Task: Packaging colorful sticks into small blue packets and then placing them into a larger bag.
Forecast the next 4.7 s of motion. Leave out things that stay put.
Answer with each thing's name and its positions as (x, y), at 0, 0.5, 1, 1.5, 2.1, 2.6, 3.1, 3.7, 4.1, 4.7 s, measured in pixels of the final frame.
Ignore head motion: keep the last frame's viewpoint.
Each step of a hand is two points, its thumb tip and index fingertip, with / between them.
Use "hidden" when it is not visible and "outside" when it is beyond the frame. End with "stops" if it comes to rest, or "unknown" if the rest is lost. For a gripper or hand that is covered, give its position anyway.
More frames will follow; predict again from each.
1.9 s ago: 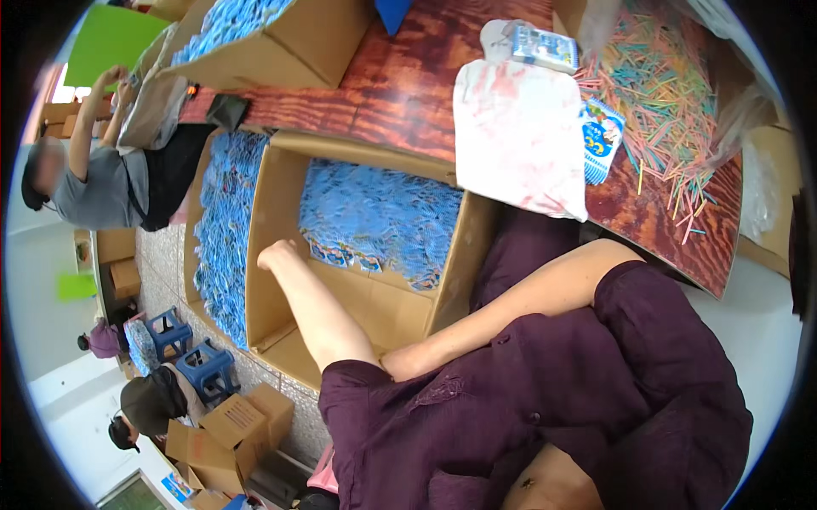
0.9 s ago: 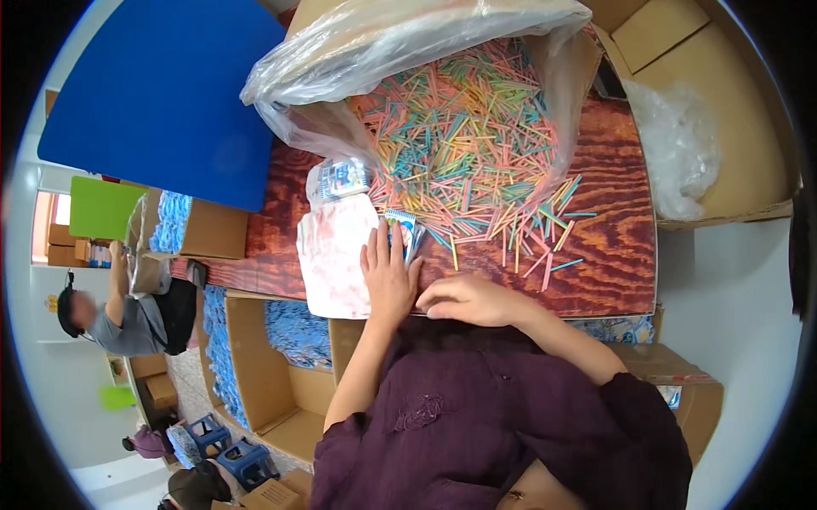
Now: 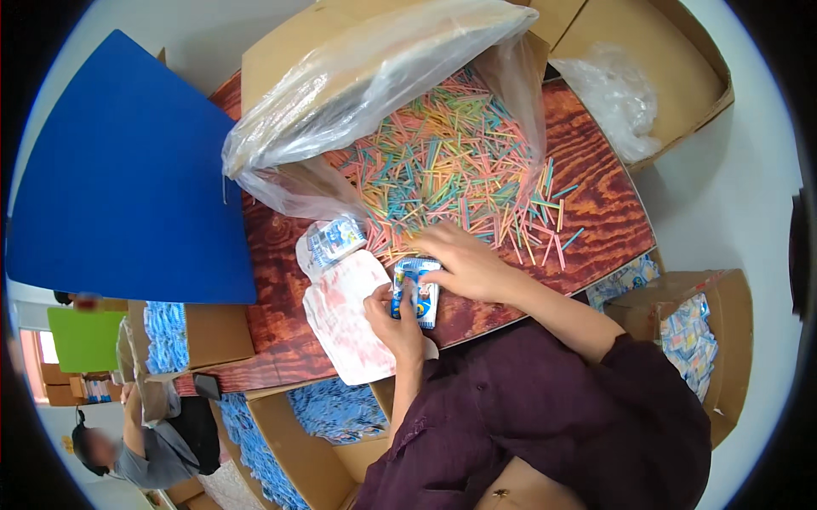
small blue candy packet: hidden hidden hidden (397, 297) (402, 338) (407, 302) (432, 272) (450, 260) (442, 266) (423, 257)
stack of empty blue packets: (415, 289) (417, 281) (436, 272) (432, 276) (413, 288) (431, 265) stops
bunch of colorful sticks: hidden hidden hidden hidden hidden hidden hidden hidden (457, 95) (471, 137)
left hand: (405, 292)/(392, 293) (418, 297)/(388, 274) (413, 297)/(388, 278) (402, 298)/(398, 299) (398, 349)/(394, 341) (404, 316)/(399, 312) (424, 286)/(421, 285) (437, 276)/(437, 275) (430, 282)/(431, 281) (417, 275)/(422, 275)
right hand: (427, 277)/(417, 249) (430, 256)/(434, 250) (443, 251)/(453, 252) (447, 266)/(439, 251) (422, 265)/(422, 246) (428, 268)/(424, 252) (442, 266)/(445, 261) (451, 118)/(463, 102) (445, 94)/(459, 86) (454, 119)/(446, 129)

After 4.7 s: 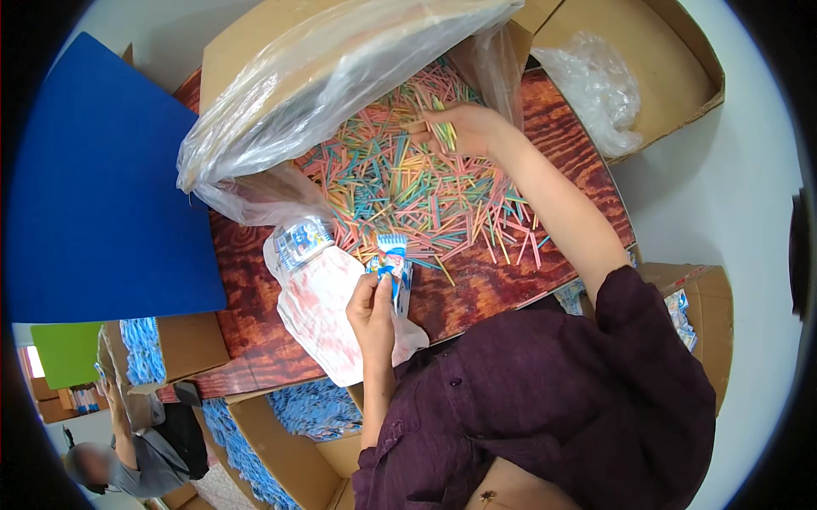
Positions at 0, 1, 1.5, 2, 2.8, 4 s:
small blue candy packet: (392, 259) (397, 217) (387, 251) (403, 277) (433, 293) (303, 259)
bunch of colorful sticks: (442, 130) (476, 258) (476, 278) (474, 278) hidden hidden
left hand: (387, 279)/(392, 278) (394, 241)/(401, 232) (387, 276)/(393, 267) (398, 294)/(400, 288) (413, 294)/(412, 282) (299, 254)/(284, 252)
right hand: (424, 111)/(414, 122) (445, 268)/(452, 270) (452, 287)/(458, 282) (450, 284)/(451, 270) (420, 262)/(394, 251) (422, 286)/(407, 267)

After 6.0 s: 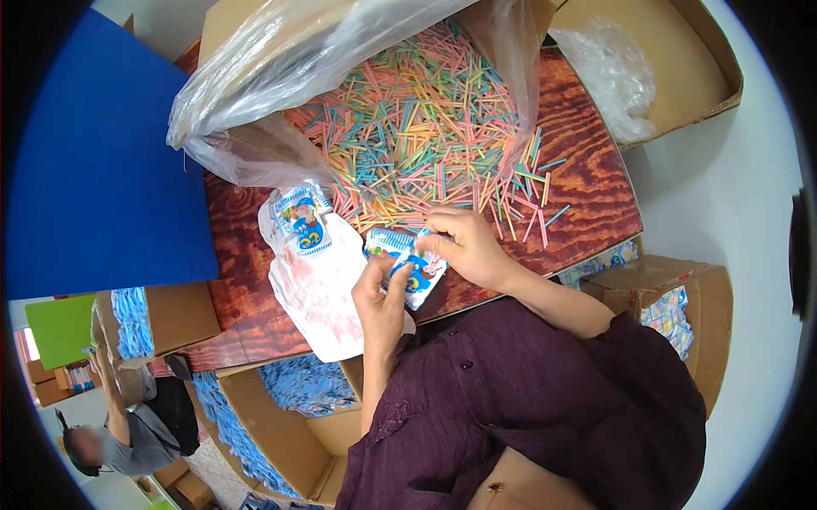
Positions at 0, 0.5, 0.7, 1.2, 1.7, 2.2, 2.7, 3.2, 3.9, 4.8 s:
small blue candy packet: (419, 268) (419, 250) (425, 249) (397, 248) (376, 183) (458, 200) (404, 225) (420, 227) (396, 187) (372, 227)
bunch of colorful sticks: hidden hidden hidden (407, 75) (430, 81) (435, 120) (483, 101) (428, 182) (478, 162) (471, 252)
left hand: (402, 267)/(397, 264) (403, 264)/(401, 259) (408, 265)/(405, 261) (385, 263)/(385, 262) (377, 200)/(385, 197) (445, 198)/(452, 203) (401, 231)/(416, 238) (404, 235)/(420, 240) (388, 197)/(397, 208) (365, 244)/(373, 241)
right hand: (422, 247)/(431, 240) (423, 162)/(408, 144) (422, 127)/(405, 112) (398, 90)/(409, 99) (421, 93)/(413, 105) (427, 123)/(414, 134) (466, 111)/(464, 120) (415, 196)/(415, 207) (467, 164)/(446, 168) (442, 271)/(446, 269)

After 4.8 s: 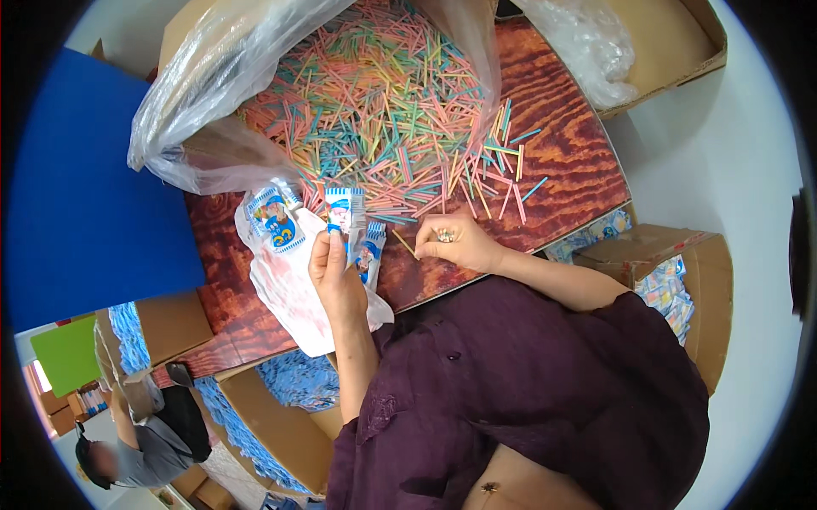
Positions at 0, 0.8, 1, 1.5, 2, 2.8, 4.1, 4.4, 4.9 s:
small blue candy packet: (340, 218) (355, 250) (360, 249) (404, 250) (404, 250) (387, 247) (282, 252) (265, 242) (278, 236)
bunch of colorful sticks: (446, 235) (448, 257) (446, 253) (424, 201) (414, 198) hidden hidden hidden hidden
left hand: (334, 236)/(342, 232) (347, 267)/(353, 260) (352, 269)/(358, 262) (385, 267)/(386, 253) (388, 269)/(385, 257) (372, 259)/(366, 244) (295, 278)/(289, 270) (286, 258)/(276, 250) (261, 232)/(240, 228)
right hand: (417, 256)/(421, 254) (427, 269)/(428, 265) (424, 262)/(422, 261) (425, 139)/(381, 165) (409, 141)/(366, 168) (390, 265)/(354, 210) (274, 244)/(268, 237) (263, 248)/(263, 241) (366, 278)/(350, 268)

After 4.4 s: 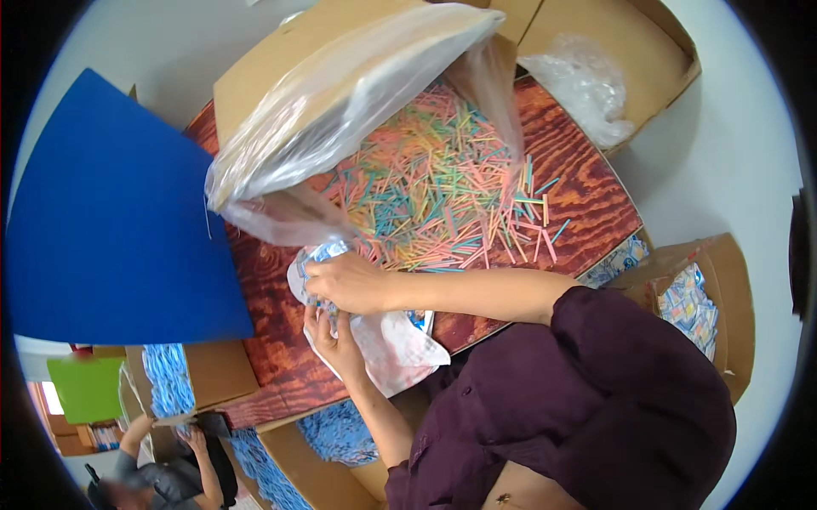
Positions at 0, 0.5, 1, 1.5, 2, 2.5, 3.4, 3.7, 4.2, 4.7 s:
small blue candy packet: (322, 296) (329, 293) (317, 294) (319, 295) (314, 291) (315, 286) (333, 274) (331, 267) (334, 290) (334, 290)
black smartphone: hidden (518, 61) (488, 57) (481, 55) (488, 60) (493, 60) hidden hidden hidden hidden
left hand: (342, 311)/(332, 304) (315, 288)/(293, 284) (298, 296)/(286, 291) (299, 294)/(289, 292) (296, 290)/(285, 287) (301, 284)/(282, 284) (329, 273)/(299, 269) (329, 259)/(295, 260) (424, 307)/(408, 303) (411, 301)/(405, 303)
right hand: (324, 300)/(323, 294) (427, 322)/(411, 315) (486, 77)/(504, 53) (480, 76)/(492, 52) (488, 87)/(507, 54) (490, 85)/(510, 60) (543, 187)/(537, 174) (532, 198)/(524, 183) (501, 228)/(491, 213) (477, 264)/(464, 247)

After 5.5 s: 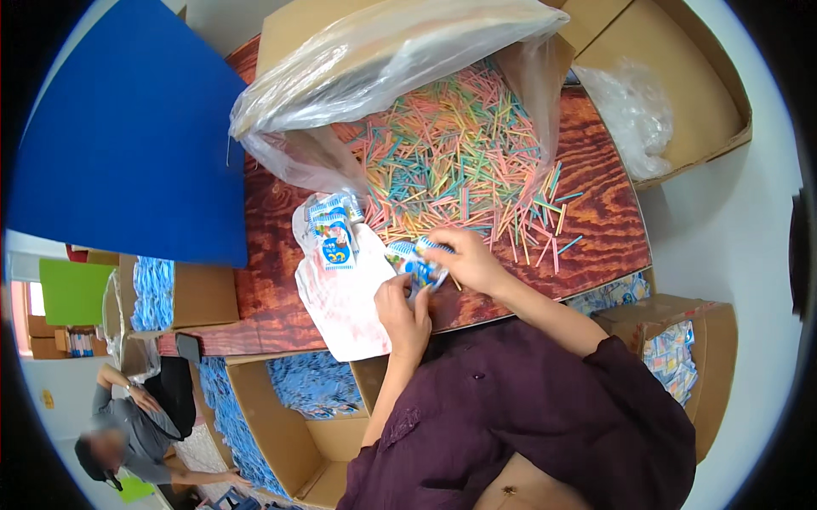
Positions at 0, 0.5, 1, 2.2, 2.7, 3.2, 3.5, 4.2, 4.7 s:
small blue candy packet: (428, 265) (451, 284) (452, 271) (401, 267) (383, 274) (387, 211) (426, 176) (409, 204) (403, 234)
bunch of colorful sticks: hidden hidden hidden hidden (381, 149) (453, 173) (456, 229) (488, 239) (487, 281)
left hand: (421, 288)/(410, 277) (442, 284)/(437, 291) (440, 276)/(435, 275) (395, 274)/(401, 278) (380, 282)/(387, 283) (393, 229)/(399, 223) (425, 194)/(435, 194) (409, 221)/(415, 216) (404, 254)/(413, 248)
right hand: (427, 254)/(430, 252) (455, 259)/(459, 261) (450, 256)/(455, 254) (380, 175)/(380, 169) (389, 155)/(385, 151) (444, 175)/(447, 188) (445, 228)/(440, 240) (462, 246)/(466, 253) (461, 289)/(465, 289)

